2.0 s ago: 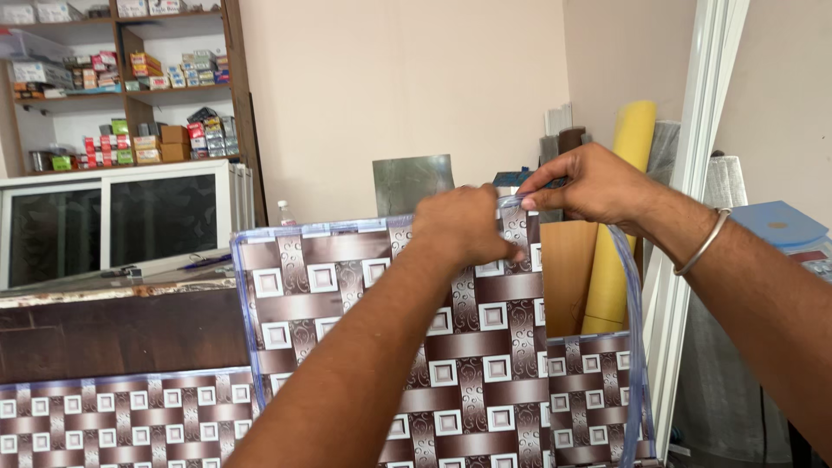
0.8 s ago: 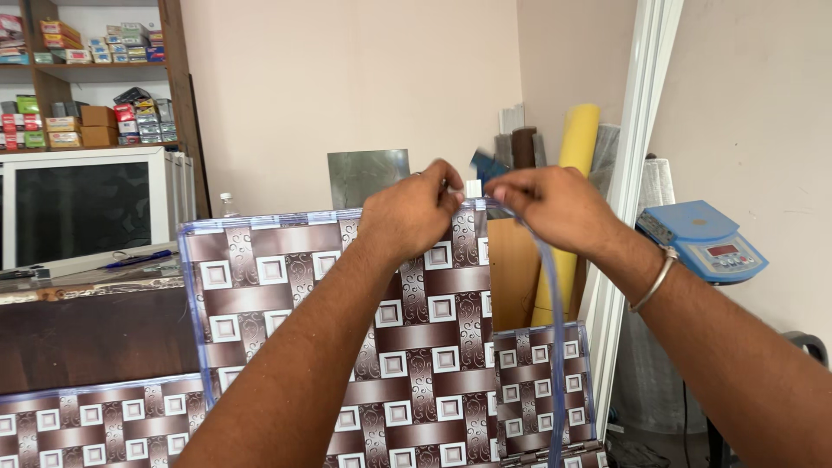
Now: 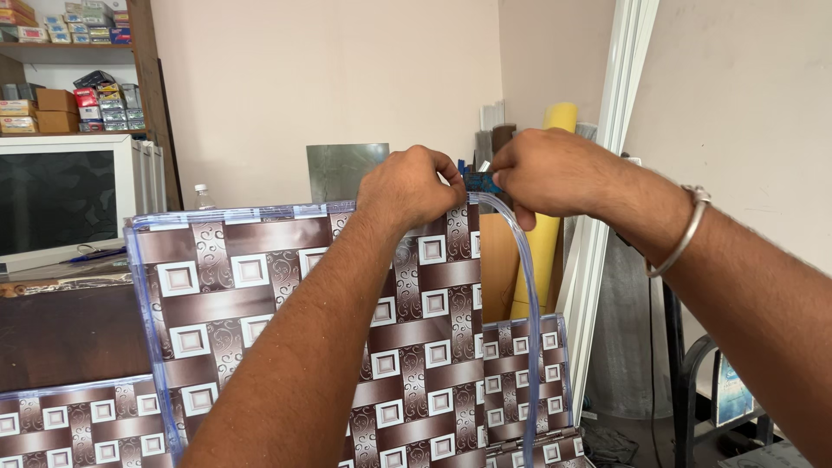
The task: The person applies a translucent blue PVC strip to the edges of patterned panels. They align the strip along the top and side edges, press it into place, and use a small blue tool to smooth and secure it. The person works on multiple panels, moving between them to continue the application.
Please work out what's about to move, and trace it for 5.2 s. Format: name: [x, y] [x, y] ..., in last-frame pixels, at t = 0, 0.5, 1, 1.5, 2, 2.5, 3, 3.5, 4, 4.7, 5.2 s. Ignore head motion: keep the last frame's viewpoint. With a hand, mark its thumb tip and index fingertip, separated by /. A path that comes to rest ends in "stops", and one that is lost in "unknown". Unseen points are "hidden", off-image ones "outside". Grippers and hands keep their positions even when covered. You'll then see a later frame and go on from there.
translucent blue PVC strip: [533, 296] [523, 297] [522, 298] [529, 301] [520, 299] [526, 294] [524, 296] [532, 293] [516, 293] [513, 290] [527, 289]
small blue blade tool: [481, 181] [474, 179] [475, 173] [459, 173] [472, 187] [464, 178] [468, 154] [518, 175] [479, 175] [462, 169] [475, 175]
left hand: [455, 199]/[452, 191] [459, 202]/[450, 192] [457, 204]/[451, 194] [465, 199]/[451, 193] [463, 201]/[451, 192] [466, 197]/[453, 187] [461, 197]/[454, 188] [461, 201]/[452, 193] [463, 198]/[450, 192] [466, 194]/[450, 182] [466, 186]/[450, 183]
right hand: [500, 179]/[496, 185] [490, 179]/[489, 183] [493, 170]/[492, 167] [492, 207]/[485, 194] [482, 184]/[479, 190] [482, 204]/[476, 196] [484, 157]/[472, 145] [499, 194]/[499, 181] [506, 162]/[497, 160] [477, 167]/[476, 176] [477, 165]/[474, 169]

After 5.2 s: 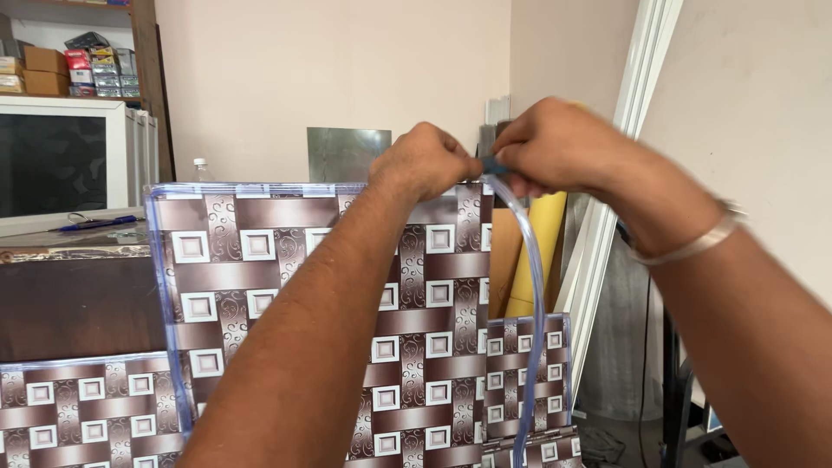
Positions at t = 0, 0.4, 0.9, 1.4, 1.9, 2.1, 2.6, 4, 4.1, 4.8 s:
brown and white patterned panel: [380, 335] [374, 331] [375, 329] [367, 331] [374, 331] [368, 330] [365, 334] [352, 408] [331, 414] outside
translucent blue PVC strip: [537, 283] [507, 282] [508, 277] [513, 283] [497, 281] [507, 283] [493, 282] outside outside outside
small blue blade tool: [491, 165] [476, 160] [486, 163] [467, 160] [474, 161] [465, 157] hidden hidden hidden outside
left hand: [481, 177]/[463, 173] [476, 171]/[461, 172] [470, 170]/[457, 169] [471, 169]/[457, 171] [463, 166]/[454, 166] [468, 167]/[457, 165] [471, 167]/[457, 167] unknown
right hand: [495, 155]/[490, 160] [492, 154]/[489, 155] [498, 156]/[491, 157] [486, 160]/[477, 163] [487, 158]/[478, 159] [486, 157]/[476, 159] [492, 197]/[488, 196] [462, 369]/[475, 365] [462, 330]/[481, 328] outside

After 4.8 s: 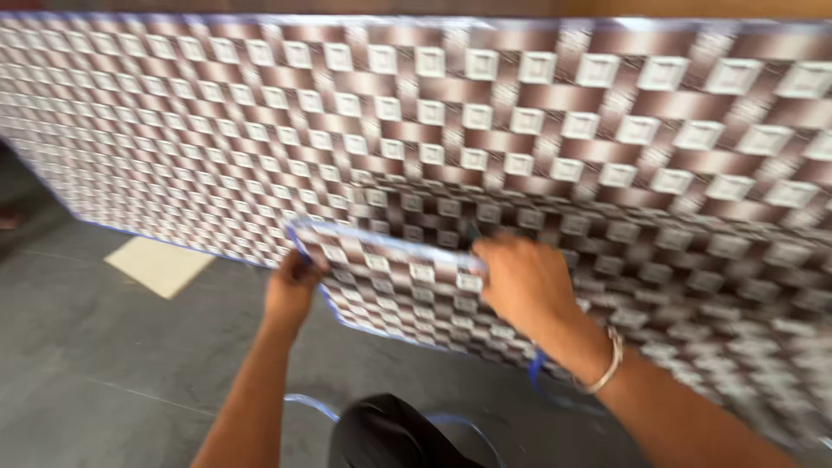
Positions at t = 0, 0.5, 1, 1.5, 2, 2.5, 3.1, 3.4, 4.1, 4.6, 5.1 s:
brown and white patterned panel: [429, 306] [462, 327] [541, 328] [587, 341] [604, 336] [625, 353] [617, 355] [585, 352] [561, 332] [574, 339] [497, 292]
translucent blue PVC strip: [536, 367] [459, 276] [521, 242] [617, 270] [628, 244] [679, 292] [702, 295] [662, 306] [698, 270] [719, 301] [681, 275]
small blue blade tool: [474, 234] [479, 247] [600, 204] [759, 224] [749, 191] [786, 256] outside [778, 278] outside outside outside
left hand: [325, 265]/[312, 246] [338, 276]/[332, 229] [377, 280]/[374, 236] [385, 272]/[392, 227] [434, 282]/[436, 238] [484, 283]/[490, 231] [502, 295]/[506, 261] [437, 276]/[443, 260] [490, 293]/[486, 255] [528, 297]/[531, 256] [438, 251]/[440, 223]
right hand: [487, 277]/[486, 264] [487, 298]/[488, 270] [573, 252]/[577, 249] [707, 284]/[722, 279] [705, 249]/[713, 235] [775, 307]/[778, 304] [813, 303]/[815, 289] [763, 345]/[765, 329] [817, 283]/[828, 266] outside outside

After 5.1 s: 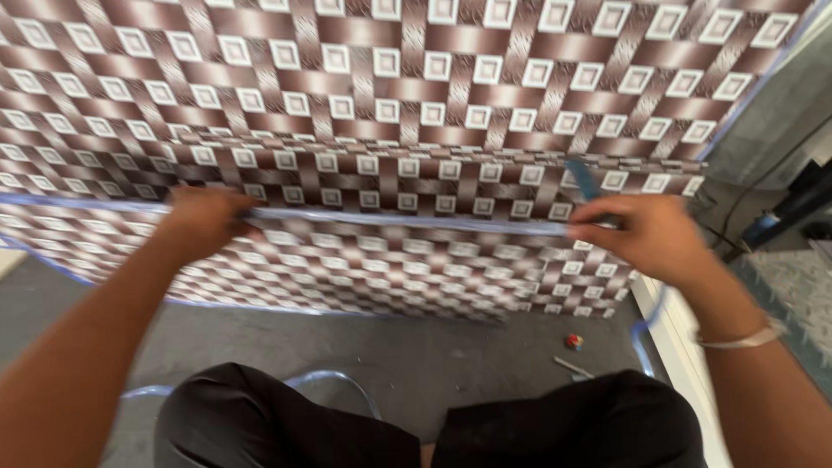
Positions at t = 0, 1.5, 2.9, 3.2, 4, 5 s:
brown and white patterned panel: [306, 266] [261, 282] [298, 267] [312, 265] [329, 265] [328, 270]
translucent blue PVC strip: [468, 224] [492, 219] [508, 214] [521, 212] [534, 212] [546, 222]
small blue blade tool: [584, 181] [577, 169] [566, 183] [564, 180] [561, 179] [577, 228]
left hand: [258, 234]/[258, 205] [389, 250]/[383, 191] [440, 249]/[427, 201] [486, 245]/[477, 195] [520, 251]/[502, 212] [526, 228]/[524, 212]
right hand: [573, 234]/[572, 218] [550, 221]/[555, 205] [563, 219]/[559, 201] [564, 220]/[559, 201] [567, 219]/[558, 201] [578, 257]/[595, 225]

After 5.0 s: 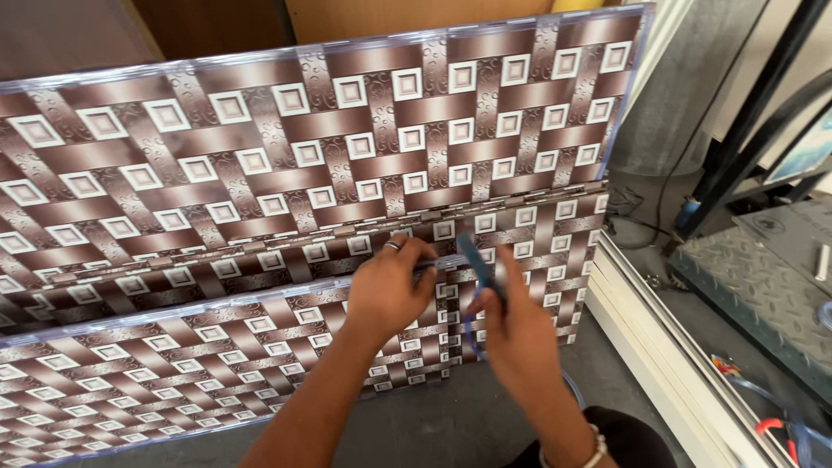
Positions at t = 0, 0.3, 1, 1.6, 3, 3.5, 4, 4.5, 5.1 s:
brown and white patterned panel: [227, 371] [231, 368] [220, 373] [190, 384] [205, 377] [202, 371] [204, 380] [205, 374] [213, 373]
translucent blue PVC strip: [450, 263] [482, 273] [479, 274] [465, 270] [469, 272] [464, 266] [442, 337] [440, 332] [448, 326]
small blue blade tool: [477, 264] [445, 277] [443, 275] [439, 270] [447, 278] [427, 251] [438, 271] [434, 259] [447, 260]
right hand: [484, 293]/[494, 257] [453, 307]/[458, 289] [444, 311]/[449, 301] [446, 291]/[456, 293] [458, 312]/[460, 276] [446, 293]/[443, 254] [448, 288]/[442, 257] [451, 288]/[437, 255] [464, 290]/[461, 254]

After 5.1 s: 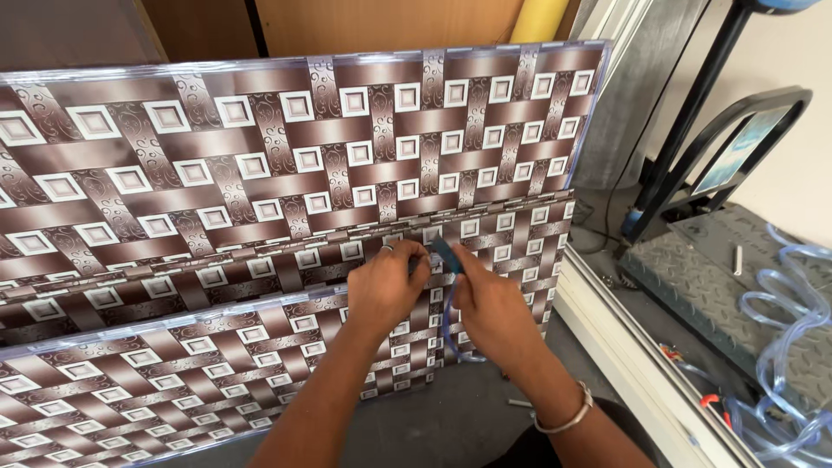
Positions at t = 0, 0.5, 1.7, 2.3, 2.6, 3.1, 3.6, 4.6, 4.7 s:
brown and white patterned panel: [214, 377] [211, 371] [203, 381] [213, 386] [208, 382] [223, 354] [59, 111] [41, 12] [65, 13]
translucent blue PVC strip: [446, 319] [440, 333] [448, 294] [466, 343] [437, 334] [423, 259] [205, 24] outside outside
small blue blade tool: [446, 255] [438, 259] [467, 221] [453, 232] [452, 276] hidden hidden hidden hidden
left hand: [426, 262]/[419, 256] [426, 262]/[418, 251] [424, 261]/[418, 256] [425, 314]/[414, 258] [419, 306]/[421, 254] [207, 293]/[170, 266] outside unknown
right hand: [463, 282]/[458, 249] [450, 283]/[437, 246] [461, 265]/[453, 242] [454, 273]/[450, 262] [439, 312]/[439, 301] [417, 275]/[421, 269] unknown

